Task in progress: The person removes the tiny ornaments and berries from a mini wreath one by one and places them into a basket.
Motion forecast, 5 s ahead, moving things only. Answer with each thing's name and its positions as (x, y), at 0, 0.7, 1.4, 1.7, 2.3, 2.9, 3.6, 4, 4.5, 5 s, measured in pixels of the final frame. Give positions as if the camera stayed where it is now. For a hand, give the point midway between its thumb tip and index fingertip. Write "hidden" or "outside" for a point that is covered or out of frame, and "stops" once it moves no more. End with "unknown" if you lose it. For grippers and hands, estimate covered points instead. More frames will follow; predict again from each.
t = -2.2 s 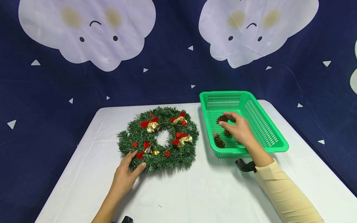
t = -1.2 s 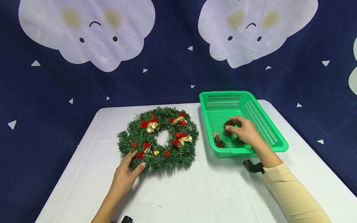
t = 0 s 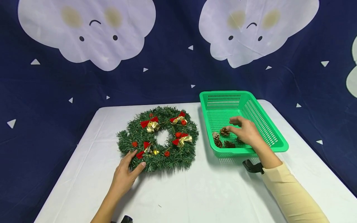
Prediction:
right hand: (228, 123) (213, 125) (195, 133) (188, 136) (178, 141) (171, 147) (167, 152) stops

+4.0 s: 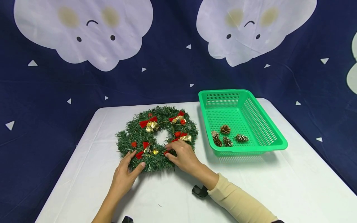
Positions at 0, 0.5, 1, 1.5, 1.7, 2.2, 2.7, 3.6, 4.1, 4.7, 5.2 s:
small red berry: (166, 152) (166, 153) (166, 153) (167, 152) (168, 151) (173, 146) (178, 140) (196, 132) (203, 129) (212, 128) (217, 126)
right hand: (166, 152) (165, 153) (164, 154) (165, 153) (167, 152) (172, 146) (179, 141) (195, 131) (203, 129) (212, 127) (218, 125)

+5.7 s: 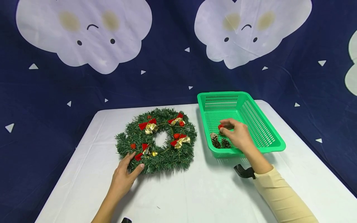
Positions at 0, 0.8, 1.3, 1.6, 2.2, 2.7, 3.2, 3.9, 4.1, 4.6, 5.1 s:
small red berry: (220, 127) (225, 127) (227, 129) (228, 129) (229, 129) hidden hidden hidden hidden hidden hidden
right hand: (220, 125) (226, 127) (228, 127) (229, 128) (229, 130) (229, 128) (220, 126) (204, 124) (199, 124) (191, 124) (184, 125)

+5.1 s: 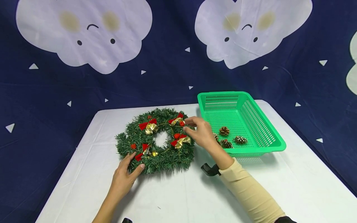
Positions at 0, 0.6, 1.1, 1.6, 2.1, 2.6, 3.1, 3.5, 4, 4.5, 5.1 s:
small red berry: (176, 136) (176, 136) (176, 136) (176, 136) (177, 135) (177, 135) (178, 136) (178, 136) (178, 133) (176, 131) (180, 127)
right hand: (184, 125) (178, 127) (175, 129) (175, 132) (175, 134) (175, 135) (176, 136) (176, 136) (176, 132) (175, 131) (179, 127)

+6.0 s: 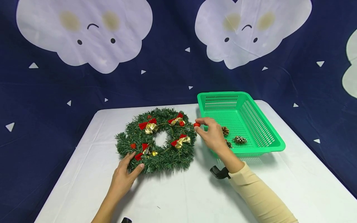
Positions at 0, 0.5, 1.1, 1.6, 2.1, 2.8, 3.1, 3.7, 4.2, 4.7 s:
small red berry: (197, 125) (205, 124) (211, 123) (218, 124) (223, 125) (229, 127) (230, 128) (231, 139) stops
right hand: (196, 124) (204, 123) (210, 123) (217, 123) (222, 125) (228, 127) (229, 128) (230, 130) (229, 127) (220, 124)

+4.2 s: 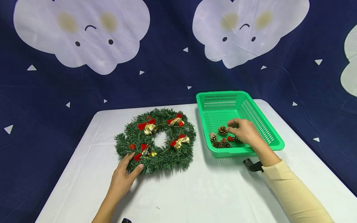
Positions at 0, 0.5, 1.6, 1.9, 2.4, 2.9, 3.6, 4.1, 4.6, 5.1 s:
right hand: (228, 127) (219, 124) (197, 121) (193, 121) (186, 121) (181, 120) (181, 119) (182, 120) stops

